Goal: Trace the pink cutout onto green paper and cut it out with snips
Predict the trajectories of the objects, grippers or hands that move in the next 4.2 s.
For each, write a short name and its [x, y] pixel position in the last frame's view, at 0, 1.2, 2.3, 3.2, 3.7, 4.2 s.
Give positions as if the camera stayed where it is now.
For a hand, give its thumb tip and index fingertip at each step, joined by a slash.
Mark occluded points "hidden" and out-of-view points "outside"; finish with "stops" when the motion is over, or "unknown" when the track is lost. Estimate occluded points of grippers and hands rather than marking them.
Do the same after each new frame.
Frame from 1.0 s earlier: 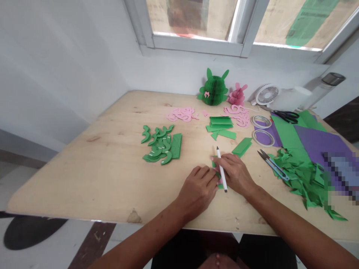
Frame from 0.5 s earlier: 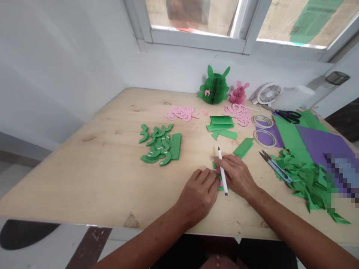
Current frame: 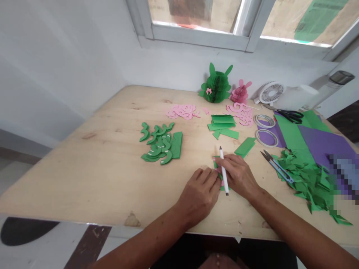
left hand: [219, 189]/[223, 181] [213, 181]/[221, 180] [219, 183]/[218, 181] stops

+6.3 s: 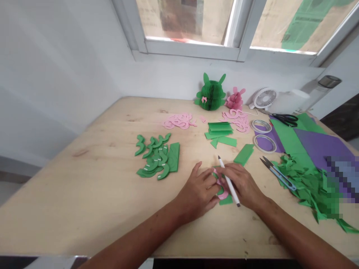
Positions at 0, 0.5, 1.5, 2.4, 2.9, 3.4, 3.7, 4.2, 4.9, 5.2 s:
white pen: [229, 182] [245, 166] [235, 177] [238, 174] [242, 181] [236, 190] stops
right hand: [222, 180]/[214, 172] [238, 160]/[229, 160] [223, 171]/[217, 168] [228, 167]/[221, 164] [225, 170]/[223, 171] [223, 176]/[217, 171] stops

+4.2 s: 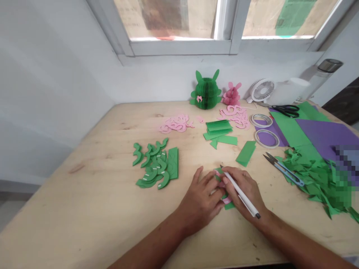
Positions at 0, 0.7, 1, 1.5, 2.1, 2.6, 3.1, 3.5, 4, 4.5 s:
left hand: [224, 202]/[226, 194] [220, 202]/[226, 193] [224, 207]/[224, 203] [232, 214]/[228, 200] [232, 216]/[228, 201] [224, 209]/[226, 197] [218, 211]/[224, 200] [215, 208]/[224, 201] [211, 208]/[221, 201] [211, 207]/[220, 201]

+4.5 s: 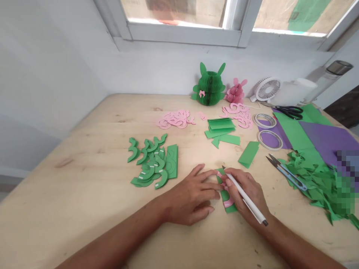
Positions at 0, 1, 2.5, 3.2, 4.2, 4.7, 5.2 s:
white pen: [245, 197] [247, 184] [245, 184] [247, 186] [251, 188] stops
right hand: [230, 180]/[224, 173] [224, 178]/[224, 179] [223, 178]/[224, 180] [225, 180]/[224, 182] [227, 181]/[227, 184] [229, 182]/[229, 186] [230, 182]/[231, 187]

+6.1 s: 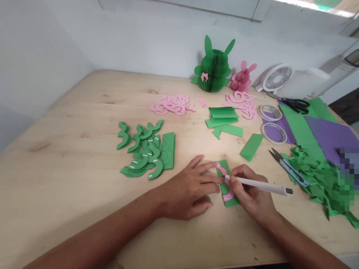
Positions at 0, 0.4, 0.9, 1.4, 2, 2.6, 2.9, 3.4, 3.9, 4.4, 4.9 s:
white pen: [257, 184] [256, 184] [257, 186] [250, 201] [249, 202] [249, 202] [259, 189] [254, 172] [252, 172] stops
left hand: [210, 204]/[222, 198] [211, 203]/[223, 198] [211, 204]/[223, 197] [211, 205]/[223, 198] [216, 210]/[219, 201] [213, 211]/[224, 200] stops
right hand: [231, 177]/[232, 183] [229, 177]/[231, 184] [232, 176]/[228, 172] [231, 178]/[223, 173] [230, 179]/[223, 174] [229, 178]/[224, 174] [232, 175]/[228, 172] [231, 170]/[233, 176] [230, 170]/[231, 177] stops

